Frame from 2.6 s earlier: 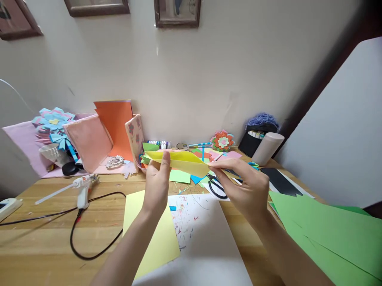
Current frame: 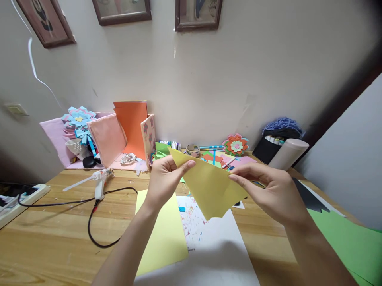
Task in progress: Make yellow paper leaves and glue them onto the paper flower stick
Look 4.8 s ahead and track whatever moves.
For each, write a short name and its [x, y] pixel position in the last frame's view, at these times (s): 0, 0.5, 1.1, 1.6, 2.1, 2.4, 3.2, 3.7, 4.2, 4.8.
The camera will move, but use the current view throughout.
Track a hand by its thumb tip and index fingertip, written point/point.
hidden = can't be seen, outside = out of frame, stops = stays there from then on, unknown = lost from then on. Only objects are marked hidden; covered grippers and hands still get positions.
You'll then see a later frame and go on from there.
folded yellow paper sheet: [210, 187] [210, 191] [213, 187] [209, 171] [210, 161] [222, 208] [202, 232] [207, 245] [211, 247] [213, 251]
left hand: [194, 162]/[195, 161] [188, 170]/[186, 169] [183, 168]/[182, 169] [178, 163]/[181, 155] [191, 158]/[196, 154] [211, 178]/[210, 173] [208, 187]/[203, 196] [218, 189]/[208, 200] [226, 184]/[228, 194] [223, 183]/[225, 199]
right hand: [231, 176]/[231, 178] [231, 179]/[230, 181] [236, 179]/[235, 179] [246, 177]/[241, 172] [204, 200]/[201, 193] [219, 176]/[213, 174] [219, 177]/[217, 179] [227, 175]/[219, 174] [222, 176]/[218, 175] [221, 181]/[225, 185]

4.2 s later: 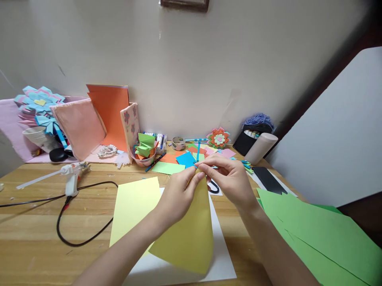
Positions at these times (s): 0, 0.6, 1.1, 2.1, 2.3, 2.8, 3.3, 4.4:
folded yellow paper sheet: [188, 234] [189, 238] [193, 241] [198, 235] [197, 232] [200, 224] [190, 219] [186, 197]
left hand: [205, 173]/[207, 183] [203, 173]/[204, 188] [200, 179]/[193, 191] [197, 169]/[189, 184] [203, 173]/[191, 184] [196, 173]/[190, 182] [185, 165]/[180, 174] [182, 160]/[181, 165]
right hand: [202, 166]/[198, 165] [201, 171]/[204, 175] [206, 168]/[206, 174] [204, 163]/[212, 179] [205, 164]/[214, 179] [200, 163]/[208, 176] [194, 168]/[199, 176] [193, 174]/[202, 183]

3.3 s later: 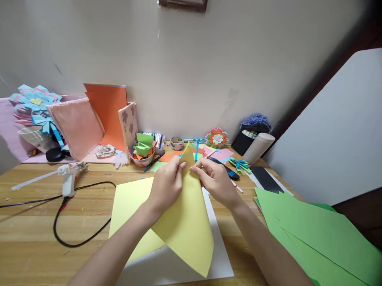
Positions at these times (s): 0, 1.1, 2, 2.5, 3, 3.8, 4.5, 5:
folded yellow paper sheet: [188, 218] [184, 197] [176, 184] [170, 176] [183, 165] [195, 208] [212, 199] [224, 188]
left hand: [183, 164]/[178, 174] [180, 159]/[179, 164] [173, 153]/[171, 158] [166, 149]/[165, 152] [162, 148]/[149, 135] [188, 187]/[190, 193] [154, 175]/[153, 181] [124, 161]/[122, 168]
right hand: [192, 167]/[197, 176] [191, 173]/[200, 183] [191, 183]/[202, 190] [191, 181]/[204, 186] [203, 158]/[198, 162] [207, 187]/[207, 196] [234, 173]/[234, 184] [250, 172]/[245, 177]

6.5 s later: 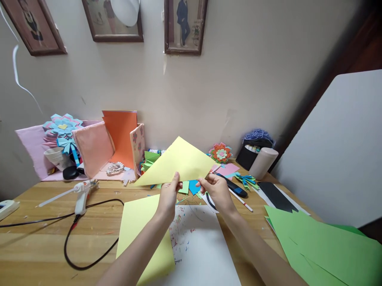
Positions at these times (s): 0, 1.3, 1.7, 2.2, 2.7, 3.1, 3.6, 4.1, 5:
folded yellow paper sheet: [179, 163] [189, 181] [177, 172] [185, 169] [185, 170] [182, 170] [186, 171] [188, 173] [193, 181]
black scissors: [209, 199] [218, 195] [225, 206] [211, 223] [210, 223] stops
left hand: [180, 173]/[182, 186] [190, 191]/[190, 201] [186, 184]/[186, 193] [195, 187]/[193, 196] [196, 188]/[194, 196] [195, 187]/[193, 197] [196, 189]/[191, 197] [198, 189]/[195, 190] [191, 184]/[191, 186]
right hand: [198, 177]/[198, 182] [221, 197]/[222, 192] [233, 200]/[214, 209] [216, 218]/[201, 229] [217, 217]/[201, 230] [212, 219]/[204, 229] [213, 219]/[204, 229] [208, 221]/[203, 230] [207, 221]/[203, 231]

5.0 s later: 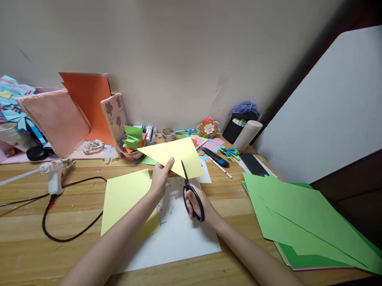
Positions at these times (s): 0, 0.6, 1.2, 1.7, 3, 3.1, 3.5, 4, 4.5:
folded yellow paper sheet: [176, 155] [177, 156] [173, 155] [179, 160] [181, 159] [184, 159] [182, 161] [183, 162] [184, 164]
black scissors: [190, 192] [192, 191] [191, 192] [195, 189] [197, 189] [198, 189] [199, 187] [201, 186] [203, 185]
left hand: [174, 158]/[175, 160] [179, 162]/[178, 162] [177, 161]/[176, 160] [185, 167]/[184, 163] [188, 168]/[189, 168] [189, 169]/[190, 167] [191, 170]/[191, 169] [193, 171]/[193, 172] [195, 173]/[194, 174]
right hand: [188, 190]/[185, 198] [190, 186]/[186, 196] [196, 183]/[182, 198] [201, 176]/[181, 193] [195, 185]/[189, 194] [198, 183]/[190, 196] [197, 183]/[195, 201] [199, 181]/[194, 196] [199, 179]/[191, 189]

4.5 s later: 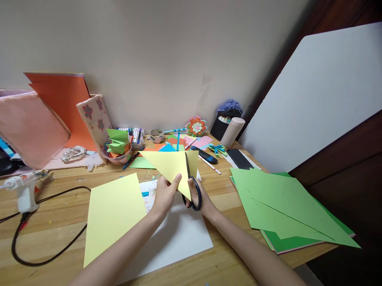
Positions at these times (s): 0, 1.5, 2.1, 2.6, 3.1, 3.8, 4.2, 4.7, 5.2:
folded yellow paper sheet: [172, 165] [181, 155] [162, 163] [153, 159] [154, 160] [157, 163] [159, 165] [162, 166] [169, 169]
black scissors: [192, 185] [203, 171] [188, 181] [181, 193] [181, 193] [181, 192] [183, 191] [184, 190] [189, 187]
yellow paper offcut strip: [193, 163] [192, 176] stops
left hand: [183, 174]/[183, 175] [155, 161]/[182, 170] [176, 171]/[174, 178] [167, 164]/[168, 168] [169, 166]/[168, 173] [172, 168]/[171, 179] [174, 170]/[173, 182] [176, 172]/[174, 184] [180, 176]/[179, 188]
right hand: [187, 179]/[181, 190] [194, 167]/[196, 169] [192, 172]/[179, 183] [188, 186]/[175, 200] [188, 186]/[175, 200] [181, 190]/[175, 198] [181, 189]/[176, 197] [181, 187]/[177, 195] [184, 182]/[178, 190]

